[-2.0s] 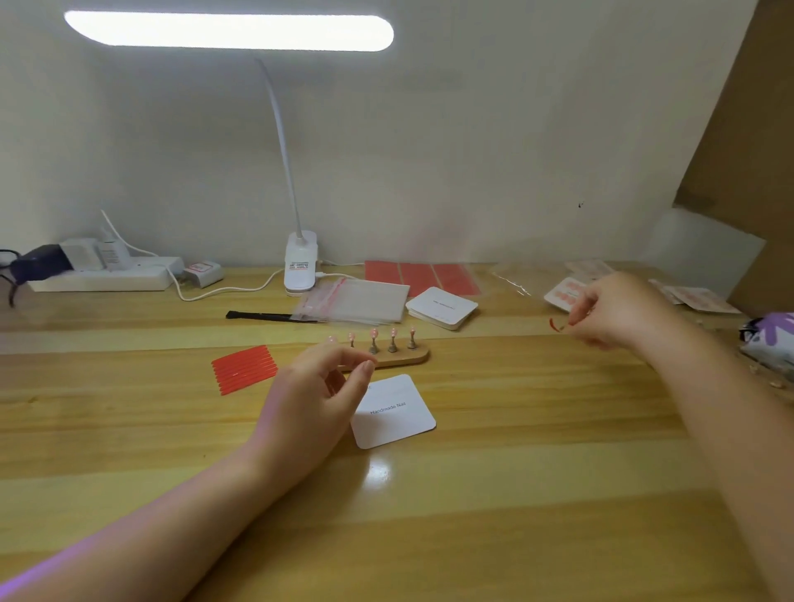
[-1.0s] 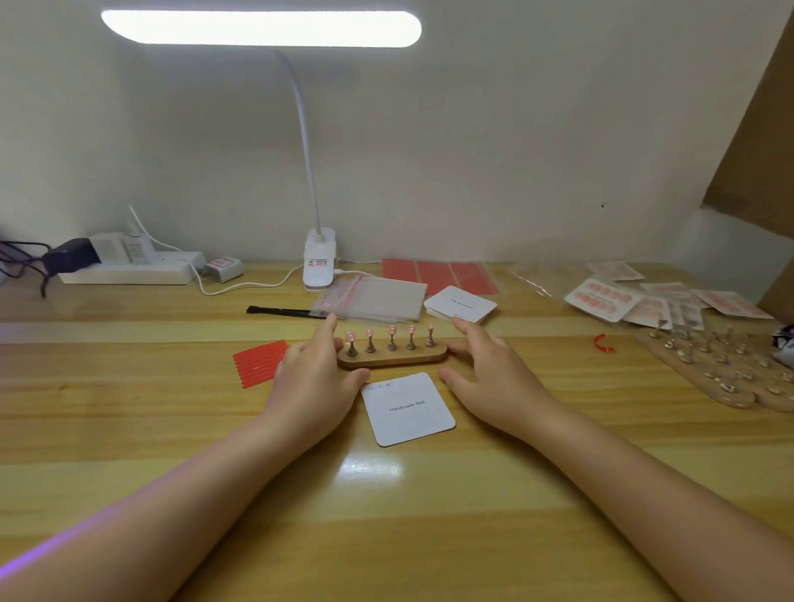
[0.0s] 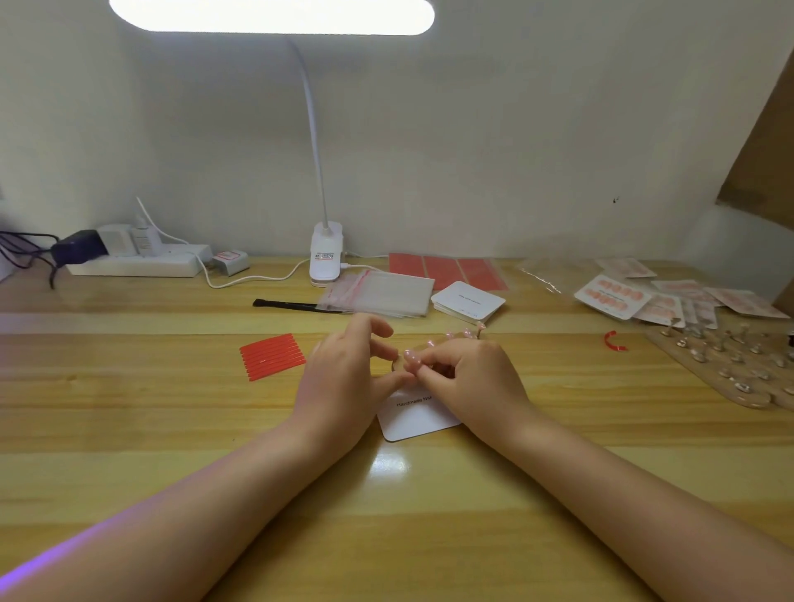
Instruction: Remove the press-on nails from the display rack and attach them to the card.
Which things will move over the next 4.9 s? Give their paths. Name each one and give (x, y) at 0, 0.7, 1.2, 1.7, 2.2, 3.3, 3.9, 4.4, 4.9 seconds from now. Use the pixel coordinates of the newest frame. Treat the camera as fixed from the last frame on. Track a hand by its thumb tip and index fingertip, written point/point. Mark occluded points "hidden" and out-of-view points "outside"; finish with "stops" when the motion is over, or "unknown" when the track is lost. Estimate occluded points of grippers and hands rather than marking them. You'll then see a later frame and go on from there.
wooden nail display rack: (437, 360) (431, 354) (431, 354) (431, 354) (431, 354) hidden hidden (430, 354) (433, 344)
pink press-on nail: (409, 355) (414, 347) (408, 355) (405, 357) (391, 347) (395, 361) (387, 355) (381, 351) (379, 347)
pink press-on nail: (431, 344) (416, 333) (416, 333) (416, 333) (416, 333) (416, 333) (416, 333) (416, 332) (413, 321)
small metal nail stand: (413, 366) (417, 354) (419, 351) (420, 348) (422, 345) hidden hidden (394, 349) (392, 334)
left hand: (416, 367)/(390, 332) (418, 362)/(411, 335) (417, 366)/(408, 350) (416, 369)/(406, 357) (393, 349)/(389, 347) (397, 366)/(397, 361) (400, 373)/(396, 347) (389, 353)/(380, 347) (388, 346)/(373, 349)
right hand: (410, 354)/(400, 361) (419, 357)/(412, 358) (416, 364)/(407, 361) (416, 365)/(411, 366) (421, 353)/(422, 358) (401, 352)/(401, 360) (394, 353)/(400, 369) (417, 384)/(430, 359) (414, 414)/(393, 339)

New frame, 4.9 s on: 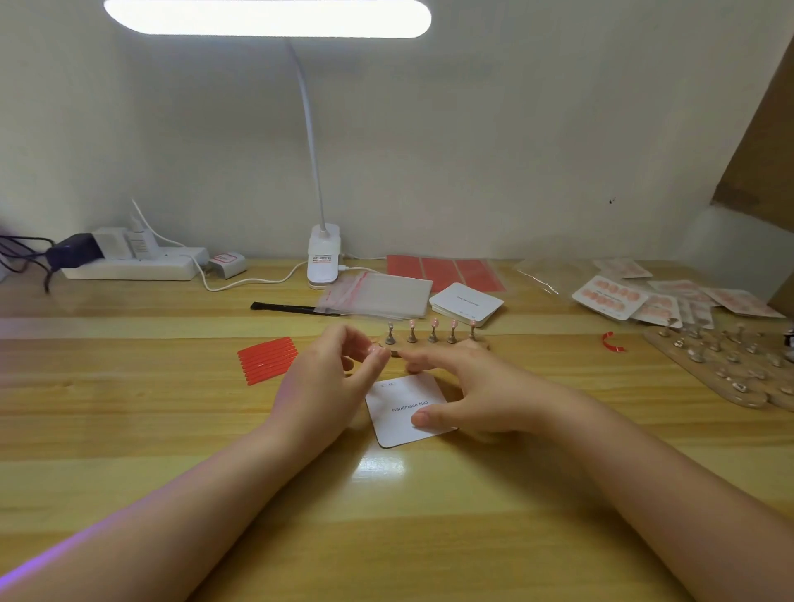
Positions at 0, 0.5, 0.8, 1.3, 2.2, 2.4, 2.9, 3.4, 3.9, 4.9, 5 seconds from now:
white Handmade Nail card: (409, 410) (421, 408) (423, 411) (423, 413) (405, 388) (404, 392) (408, 379) (411, 384) (413, 368) (435, 313) (434, 314)
pink press-on nail: (378, 350) (382, 353) (386, 351) (402, 384) hidden hidden hidden hidden hidden (400, 282) (400, 280)
left hand: (387, 349)/(372, 352) (392, 356)/(373, 360) (394, 353)/(372, 361) (413, 384)/(401, 378) (412, 350)/(378, 361) (413, 359)/(375, 358) (375, 324)/(372, 325) (403, 338)/(393, 340) (392, 322)/(385, 326) (389, 274)/(372, 290) (389, 275)/(374, 289)
right hand: (413, 417)/(392, 342) (416, 420)/(402, 349) (415, 423)/(406, 347) (415, 420)/(424, 364) (390, 399)/(388, 359) (389, 404)/(391, 363) (399, 388)/(403, 349) (412, 329)/(399, 350) (422, 311)/(403, 338) (438, 300)/(424, 266) (438, 301)/(422, 265)

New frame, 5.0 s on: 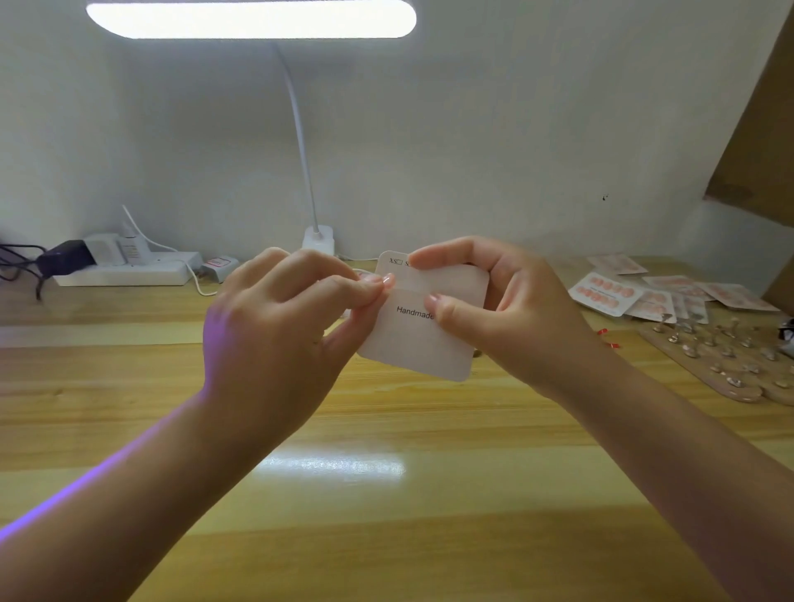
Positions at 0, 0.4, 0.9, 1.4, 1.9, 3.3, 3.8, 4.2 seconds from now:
white Handmade Nail card: (422, 315) (421, 320) (422, 313) (438, 323) (445, 325) (409, 404) stops
wooden nail display rack: (425, 348) (425, 348) (425, 348) (425, 348) (425, 348) (425, 348) (441, 356) (442, 355)
pink press-on nail: (388, 282) (394, 290) (399, 286) (417, 296) (421, 299) hidden (388, 386) (389, 385)
pink press-on nail: (405, 324) (405, 324) (405, 324) (405, 324) (405, 324) (405, 324) (434, 337) (432, 336)
small metal nail stand: (383, 337) (383, 337) (383, 337) (383, 337) (383, 337) (383, 337) (414, 355) (415, 355)
small metal nail stand: (405, 337) (405, 337) (405, 337) (405, 337) (405, 337) (405, 337) (436, 348) (435, 346)
left hand: (377, 276)/(363, 291) (384, 284)/(374, 294) (393, 280)/(395, 282) (410, 311)/(415, 282) (417, 314)/(418, 281) (396, 379)/(372, 316) (406, 395)/(408, 328) (407, 396)/(408, 334)
right hand: (427, 302)/(410, 266) (419, 304)/(403, 266) (425, 305)/(412, 257) (420, 307)/(417, 277) (414, 312)/(416, 283) (430, 343)/(429, 349) (430, 339)/(432, 351) (435, 334)/(434, 342)

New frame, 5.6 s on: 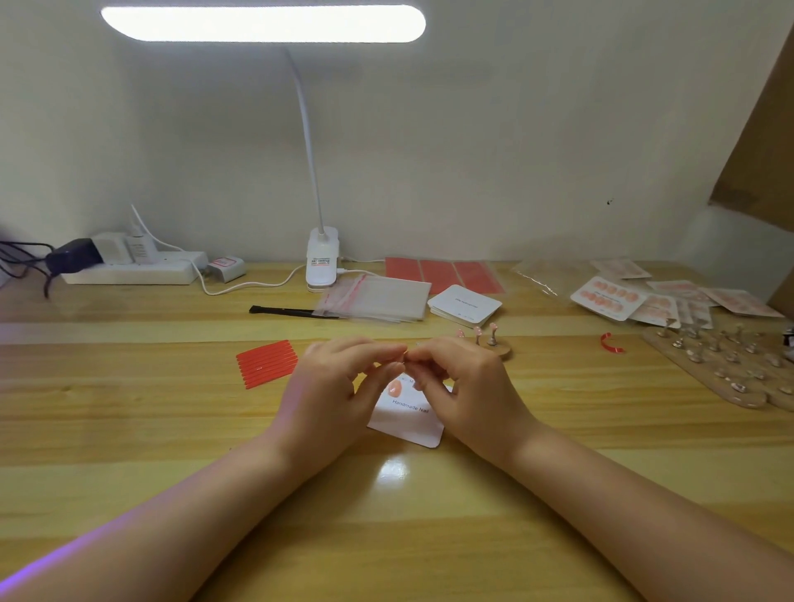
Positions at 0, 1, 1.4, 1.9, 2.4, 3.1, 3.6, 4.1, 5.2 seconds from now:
pink press-on nail: (404, 355) (377, 342) (383, 343) (394, 345) (394, 350) (372, 337) (373, 336) (383, 346) (400, 359)
small metal nail stand: hidden (398, 358) (397, 349) hidden hidden (439, 337) (440, 342) hidden hidden
left hand: (401, 362)/(410, 347) (362, 335)/(385, 345) (375, 337)/(395, 349) (389, 346)/(411, 342) (387, 345)/(406, 352) (360, 329)/(379, 335) (364, 331)/(379, 334) (377, 340)/(394, 353) (408, 369)/(406, 352)
right hand: (412, 361)/(406, 357) (411, 358)/(401, 357) (405, 356)/(400, 359) (403, 351)/(401, 353) (405, 358)/(403, 365) (440, 321)/(433, 339) (434, 345)/(435, 354) (421, 355)/(426, 359) (403, 354)/(404, 379)

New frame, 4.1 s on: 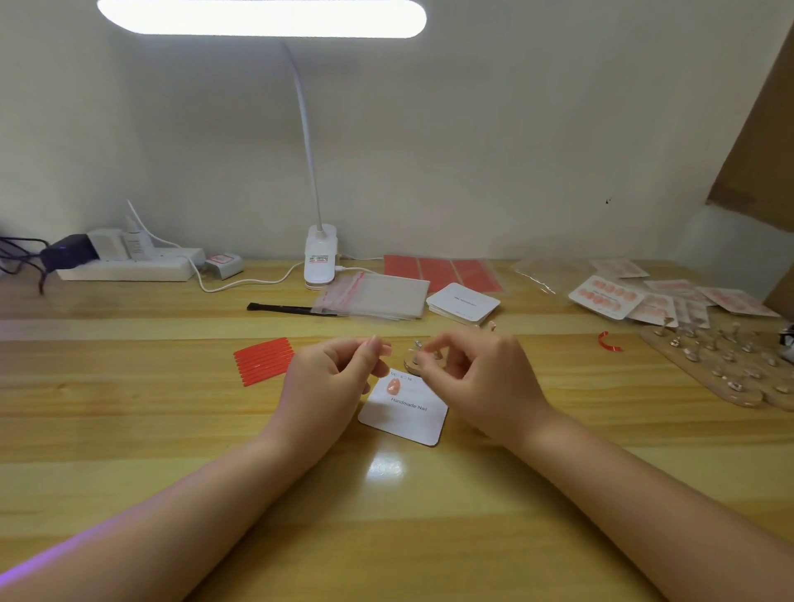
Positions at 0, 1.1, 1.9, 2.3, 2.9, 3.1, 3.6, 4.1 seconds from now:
white Handmade Nail card: (404, 407) (404, 407) (404, 407) (405, 406) (414, 405) (414, 395) (413, 333) (414, 313)
pink press-on nail: (393, 386) (393, 386) (393, 386) (394, 386) (399, 388) (399, 377) (389, 316) (387, 294)
pink press-on nail: (382, 344) (399, 357) (401, 364) (379, 348) (383, 362) (378, 353) (383, 323) hidden
left hand: (375, 338)/(392, 350) (407, 367)/(405, 350) (410, 376)/(410, 357) (387, 354)/(378, 348) (388, 365)/(380, 361) (380, 356)/(377, 350) (381, 327)/(385, 314) (379, 304)/(382, 287)
right hand: (420, 353)/(425, 357) (401, 352)/(402, 377) (404, 359)/(408, 384) (394, 441)/(424, 383) (417, 441)/(427, 374) (413, 433)/(423, 362) (416, 380)/(424, 276) (423, 310)/(443, 256)

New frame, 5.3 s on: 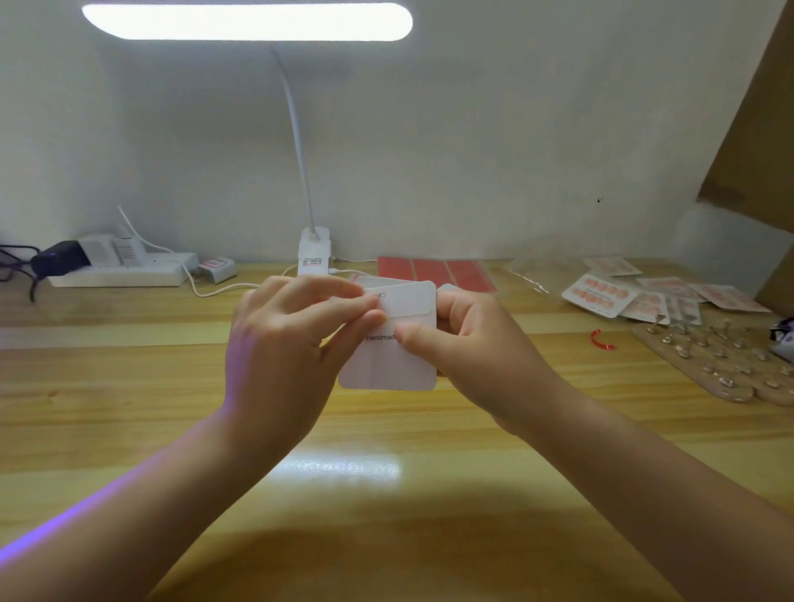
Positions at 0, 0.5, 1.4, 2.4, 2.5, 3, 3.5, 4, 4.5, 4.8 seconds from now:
white Handmade Nail card: (388, 338) (400, 328) (391, 337) (410, 334) (416, 346) (417, 376) stops
pink press-on nail: hidden (374, 305) hidden (380, 317) (387, 326) (393, 359) stops
pink press-on nail: (378, 307) (391, 304) (371, 309) (396, 314) (400, 325) (404, 356) stops
left hand: (373, 305)/(371, 300) (368, 304)/(364, 276) (356, 294)/(360, 292) (384, 314)/(391, 324) (386, 326)/(394, 334) (392, 355)/(392, 369) (389, 356)/(390, 367) (387, 355)/(392, 364) stops
right hand: (395, 330)/(381, 327) (412, 324)/(390, 312) (401, 330)/(381, 324) (407, 323)/(394, 310) (401, 324)/(395, 319) (401, 353)/(398, 347) (400, 356)/(395, 348) (410, 343)/(394, 353) (402, 351)/(394, 351) (394, 360)/(395, 349)

